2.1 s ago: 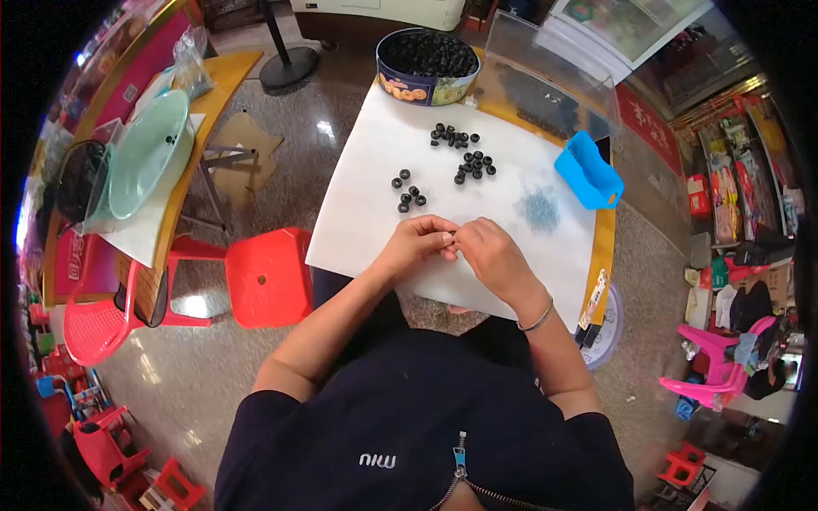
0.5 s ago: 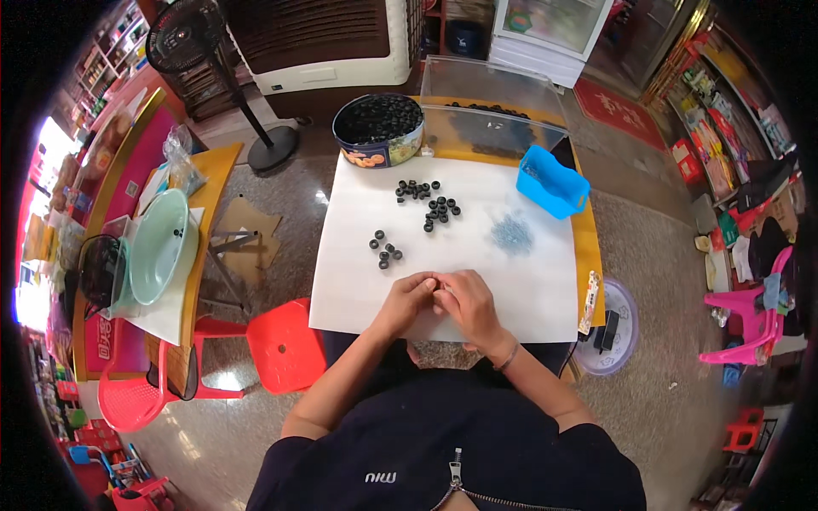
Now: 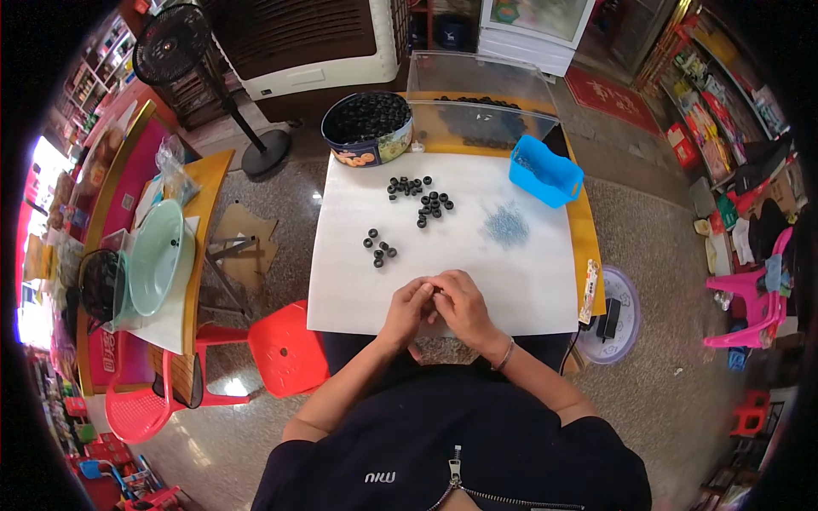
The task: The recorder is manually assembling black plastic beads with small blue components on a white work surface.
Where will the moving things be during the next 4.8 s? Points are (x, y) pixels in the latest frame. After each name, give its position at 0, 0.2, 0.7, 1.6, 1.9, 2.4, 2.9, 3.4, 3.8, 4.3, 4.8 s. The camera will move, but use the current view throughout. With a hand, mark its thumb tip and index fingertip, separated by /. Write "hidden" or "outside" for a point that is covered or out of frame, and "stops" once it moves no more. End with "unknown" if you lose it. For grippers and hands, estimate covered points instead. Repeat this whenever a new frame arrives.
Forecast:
left hand: (429, 284)/(441, 286) (431, 284)/(444, 285) (434, 280)/(447, 280) (449, 283)/(461, 287) (424, 273)/(441, 284) (428, 280)/(440, 281) (428, 282)/(437, 272) stops
right hand: (441, 295)/(433, 280) (443, 295)/(437, 282) (446, 292)/(440, 279) (447, 277)/(439, 281) (438, 288)/(434, 277) (443, 287)/(439, 277) (450, 280)/(444, 270) stops

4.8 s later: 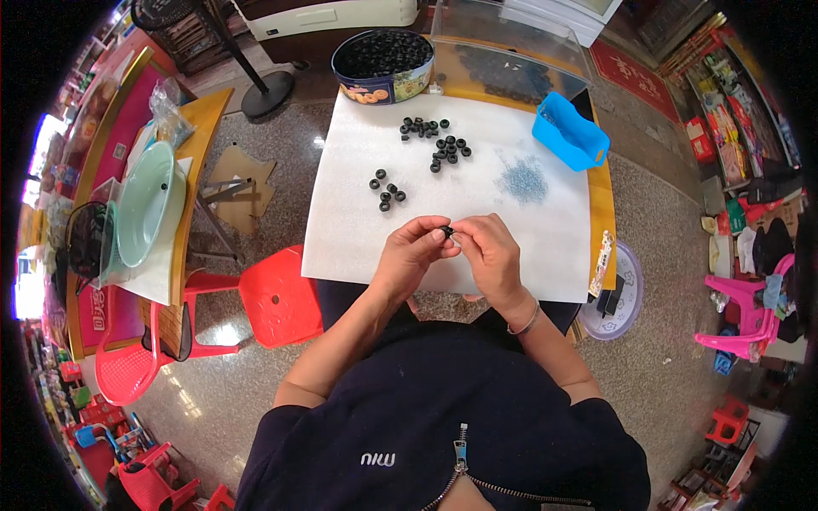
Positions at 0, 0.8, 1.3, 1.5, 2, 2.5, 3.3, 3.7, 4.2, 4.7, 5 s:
left hand: (439, 231)/(446, 221) (443, 241)/(447, 227) (438, 234)/(447, 229) (440, 232)/(451, 227) (445, 236)/(456, 229) (446, 235)/(452, 224) (468, 234)/(479, 228) (462, 227)/(473, 224) (449, 226)/(459, 223) (444, 231)/(451, 220) (443, 234)/(451, 222)
right hand: (462, 235)/(459, 226) (453, 247)/(450, 236) (452, 246)/(449, 232) (454, 238)/(451, 223) (448, 240)/(440, 228) (455, 244)/(447, 226) (465, 221)/(453, 219) (462, 221)/(455, 213) (466, 235)/(458, 219) stops

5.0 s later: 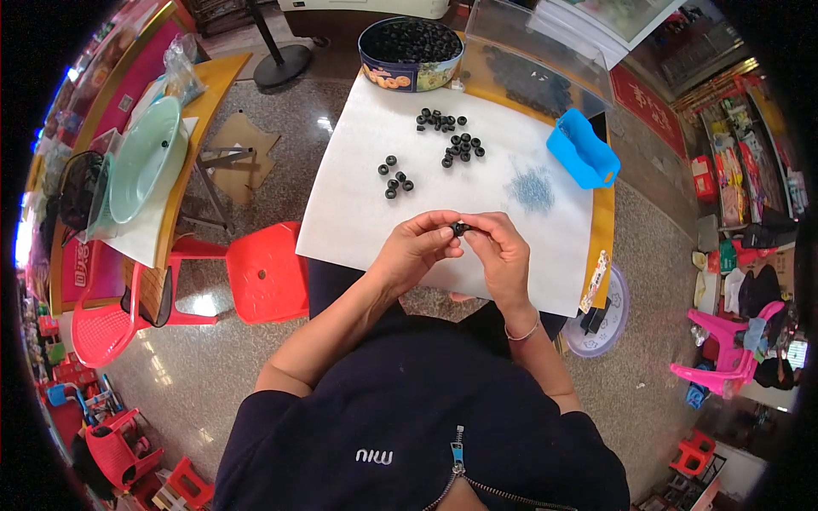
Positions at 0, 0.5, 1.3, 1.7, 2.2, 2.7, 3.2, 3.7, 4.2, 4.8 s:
left hand: (448, 229)/(457, 218) (446, 229)/(454, 222) (448, 231)/(455, 224) (452, 235)/(458, 226) (454, 237)/(459, 227) (440, 226)/(450, 218) (442, 228)/(449, 219) (441, 233)/(448, 227) (444, 235)/(452, 227) (448, 244)/(455, 238)
right hand: (471, 235)/(465, 219) (470, 238)/(464, 223) (470, 240)/(468, 230) (463, 242)/(462, 233) (462, 242)/(459, 234) (467, 233)/(470, 227) (464, 234)/(468, 231) (457, 243)/(462, 236) (461, 244)/(465, 238) (451, 258)/(462, 254)

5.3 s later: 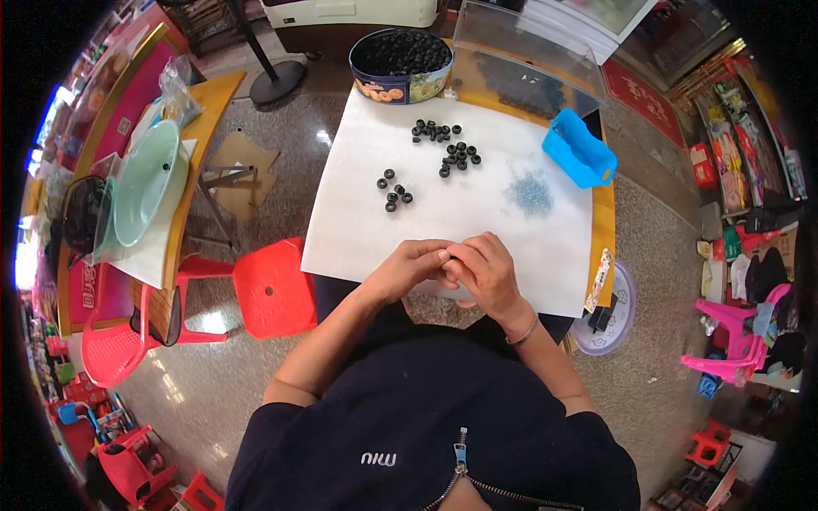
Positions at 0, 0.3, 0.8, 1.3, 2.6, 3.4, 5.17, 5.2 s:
left hand: (448, 252)/(461, 252) (445, 249)/(458, 248) (467, 253)/(476, 252) (447, 231)/(460, 230) (446, 240)/(455, 230) (445, 243)/(451, 232) (455, 248)/(463, 247) (456, 248)/(463, 248)
right hand: (452, 264)/(455, 250) (454, 259)/(453, 247) (464, 241)/(453, 238) (461, 243)/(455, 228) (474, 251)/(472, 240) (469, 245)/(470, 241) (450, 241)/(444, 231) (450, 241)/(444, 231)

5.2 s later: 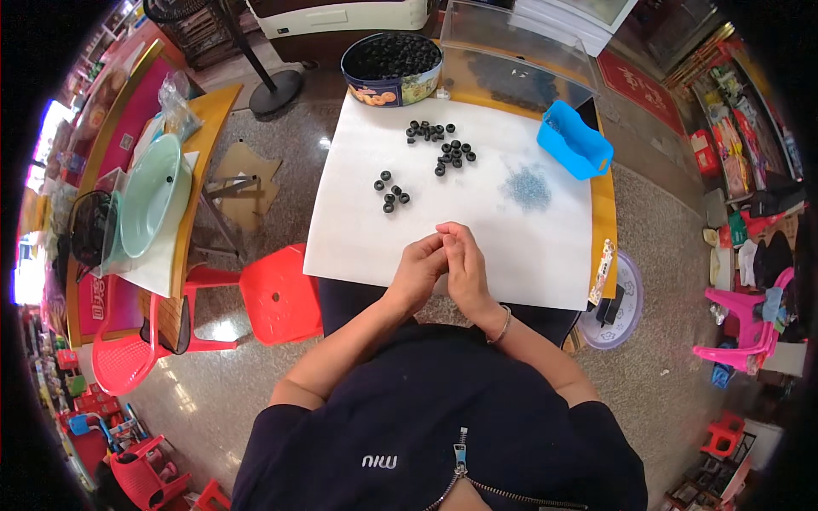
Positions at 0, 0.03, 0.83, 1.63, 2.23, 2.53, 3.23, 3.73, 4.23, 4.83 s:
black plastic bead: (440, 171) (440, 171) (440, 171) (440, 171) (445, 181) (435, 216) (429, 214) (437, 222) (434, 215) (430, 210)
small black plastic plug: (412, 141) (412, 141) (412, 141) (412, 141) (412, 141) (412, 141) (412, 141) (412, 141) (427, 166) (448, 201)
left hand: (454, 245)/(462, 244) (454, 244)/(462, 244) (425, 202)/(448, 201) (436, 221)/(450, 219) (429, 210)/(440, 204) (429, 215)/(438, 209) (421, 211)/(431, 207) (431, 217)/(444, 216) (426, 214)/(438, 207) (422, 209)/(433, 204)
right hand: (447, 238)/(442, 229) (448, 238)/(442, 228) (455, 220)/(452, 207) (467, 176)/(465, 169) (450, 192)/(445, 178) (455, 221)/(452, 208) (444, 210)/(442, 207) (441, 217)/(444, 215) (418, 146)/(415, 144) (452, 205)/(447, 196)

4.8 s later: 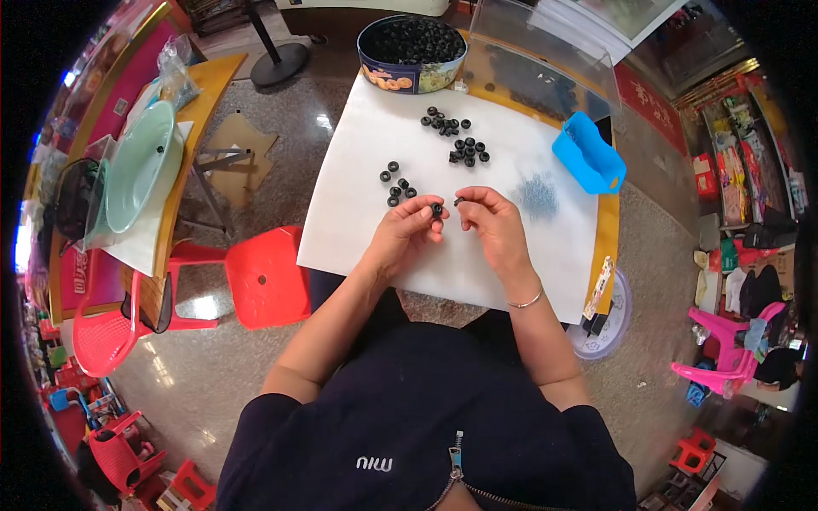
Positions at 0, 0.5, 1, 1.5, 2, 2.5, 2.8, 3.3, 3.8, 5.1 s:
black plastic bead: (437, 208) (441, 212) (443, 216) hidden hidden hidden hidden hidden hidden (451, 237)
small black plastic plug: (458, 202) (451, 209) (451, 218) hidden hidden hidden hidden hidden hidden (467, 240)
left hand: (429, 207)/(441, 202) (434, 211)/(444, 206) (439, 216)/(449, 211) (447, 222)/(456, 216) (445, 218)/(456, 218) (450, 229)/(460, 231) (442, 223)/(458, 227) (444, 237)/(457, 234) (462, 248)/(473, 246) (442, 233)/(456, 229)
right hand: (462, 206)/(457, 196) (453, 215)/(452, 206) (456, 222)/(453, 214) (455, 228)/(452, 216) (458, 216)/(455, 202) (458, 219)/(441, 224) (450, 231)/(439, 223) (466, 232)/(453, 221) (467, 226)/(448, 234) (470, 246)/(465, 233)

